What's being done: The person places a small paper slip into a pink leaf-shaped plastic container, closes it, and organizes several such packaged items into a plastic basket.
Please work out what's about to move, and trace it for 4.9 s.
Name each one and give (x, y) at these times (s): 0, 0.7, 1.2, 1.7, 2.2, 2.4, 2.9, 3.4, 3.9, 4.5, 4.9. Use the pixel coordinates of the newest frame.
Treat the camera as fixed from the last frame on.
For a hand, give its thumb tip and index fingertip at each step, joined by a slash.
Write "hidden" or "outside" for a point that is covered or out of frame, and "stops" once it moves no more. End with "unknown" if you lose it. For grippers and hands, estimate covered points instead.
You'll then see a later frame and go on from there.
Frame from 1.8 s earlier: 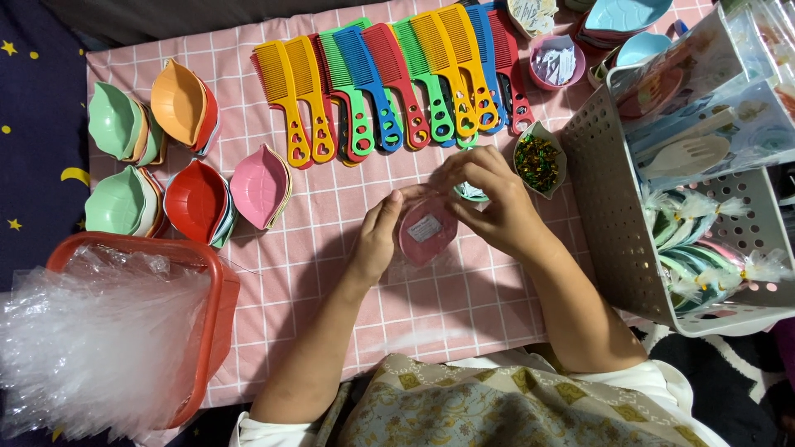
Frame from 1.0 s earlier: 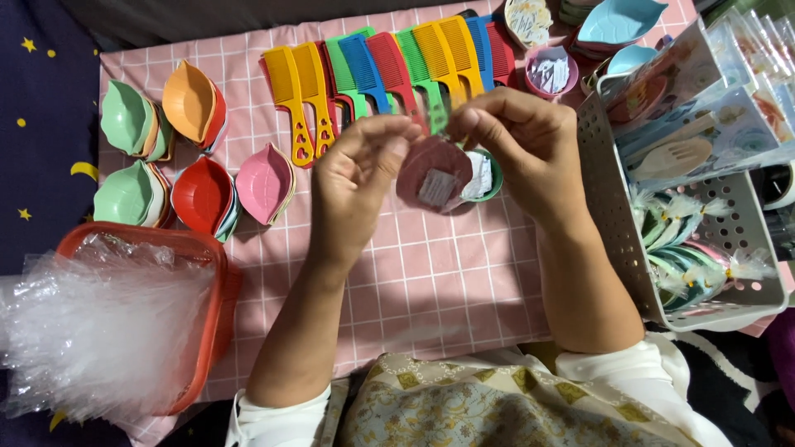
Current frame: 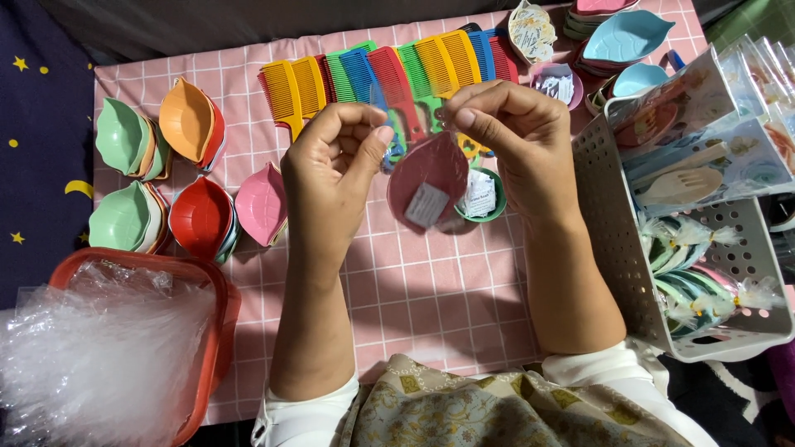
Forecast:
pink leaf-shaped dish with paper slip in a clear bag: (427, 181) (450, 190) (434, 195) (440, 195) (439, 190) (435, 185) (440, 192) (433, 180) (423, 195) (438, 191) (436, 193)
left hand: (386, 127)/(385, 122) (405, 154)/(405, 148) (392, 135)/(391, 133) (405, 144)/(407, 141) (406, 147)/(404, 145) (399, 145)/(398, 146) (416, 151)/(412, 148) (402, 150)/(401, 149) (394, 137)/(396, 151) (423, 159)/(419, 148) (412, 150)/(410, 154)
right hand: (456, 119)/(459, 118) (453, 129)/(468, 124) (423, 143)/(442, 134) (432, 138)/(439, 106) (427, 139)/(439, 94) (419, 144)/(421, 118) (417, 141)/(408, 135) (422, 141)/(420, 110) (407, 146)/(398, 140) (435, 133)/(420, 133) (430, 140)/(421, 136)

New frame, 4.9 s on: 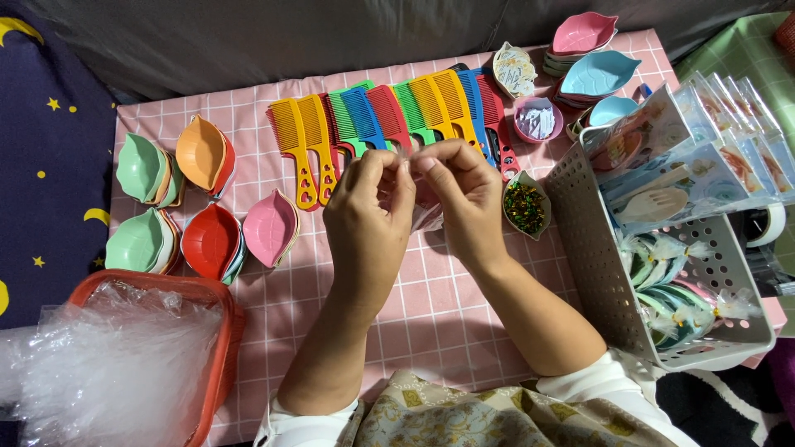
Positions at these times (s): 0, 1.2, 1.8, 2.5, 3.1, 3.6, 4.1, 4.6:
pink leaf-shaped dish with paper slip in a clear bag: (426, 204) (427, 201) (426, 201) (437, 211) (466, 238) (458, 212) (437, 193) (387, 219)
left hand: (404, 167)/(402, 170) (406, 167)/(404, 171) (408, 160)/(408, 166) (422, 177)/(435, 171) (476, 190)/(510, 186) (463, 161)/(487, 165) (423, 131)/(446, 141) (363, 168)/(379, 179)
right hand: (419, 158)/(411, 155) (424, 160)/(416, 154) (431, 164)/(419, 160) (435, 175)/(431, 156) (492, 178)/(485, 179) (470, 215)/(493, 144) (423, 228)/(467, 165) (509, 174)/(503, 169)

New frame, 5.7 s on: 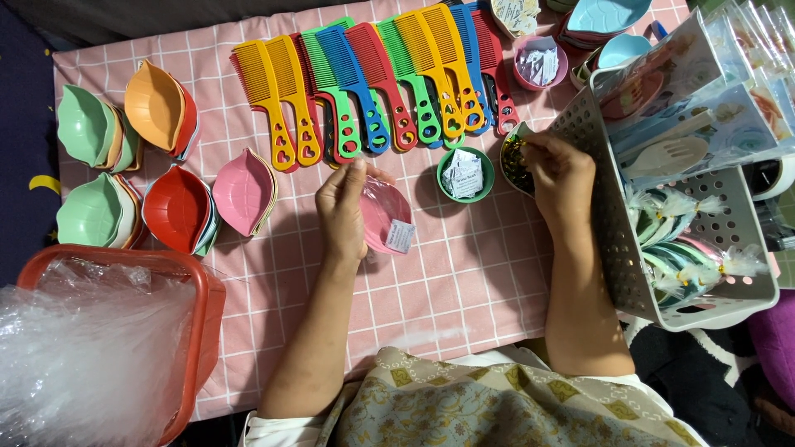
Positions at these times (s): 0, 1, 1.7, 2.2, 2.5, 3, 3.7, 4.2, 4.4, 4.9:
pink leaf-shaped dish with paper slip in a clear bag: (385, 215) hidden hidden hidden hidden (425, 249) (444, 254) (431, 230) stops
gold twist tie: (520, 142) (451, 218) hidden hidden hidden (432, 217) hidden hidden hidden hidden
left hand: (363, 160)/(383, 175) (449, 219)/(448, 229) (430, 208)/(428, 216) (434, 211)/(432, 223) (431, 202)/(432, 216) (436, 201)/(441, 213) (435, 211)/(441, 207) (424, 207)/(433, 198) (423, 210)/(434, 198) (432, 215)/(441, 210)
right hand: (525, 148)/(521, 137) (459, 209)/(455, 223) (439, 206)/(445, 207) (435, 211)/(435, 209) (437, 211)/(439, 210) (437, 234)/(447, 230) (446, 214)/(443, 216) (436, 207)/(438, 204) (435, 210)/(438, 208) (445, 210)/(443, 209)

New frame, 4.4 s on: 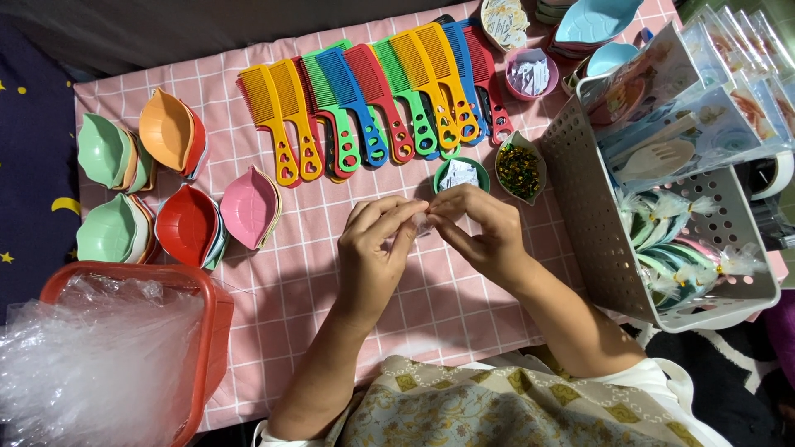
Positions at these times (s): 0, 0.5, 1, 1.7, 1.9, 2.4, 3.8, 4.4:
pink leaf-shaped dish with paper slip in a clear bag: (422, 228) (422, 232) (425, 235) (439, 248) (440, 249) (430, 248) (435, 240) (441, 256)
left hand: (415, 218)/(425, 207) (424, 223)/(431, 218) (422, 227)/(430, 226) (432, 232)/(442, 236) (434, 229)/(444, 234) (427, 219)/(422, 207) (416, 207)/(422, 203) (423, 210)/(426, 210)
right hand: (426, 219)/(429, 216) (434, 218)/(432, 216) (436, 219)/(433, 221) (440, 224)/(438, 227) (440, 225)/(437, 225) (437, 226)/(428, 225) (437, 206)/(433, 206) (419, 223)/(422, 215)

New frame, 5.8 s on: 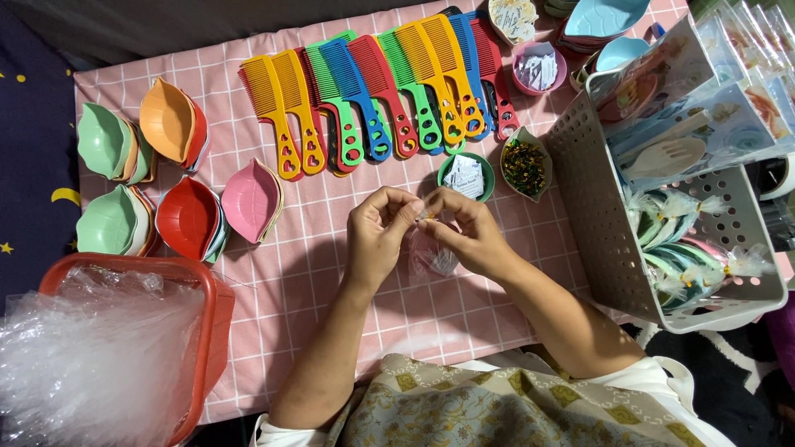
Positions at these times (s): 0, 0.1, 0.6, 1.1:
left hand: (421, 200)/(421, 202) (423, 200)/(422, 202) (426, 202)/(421, 194) (433, 213)/(428, 208)

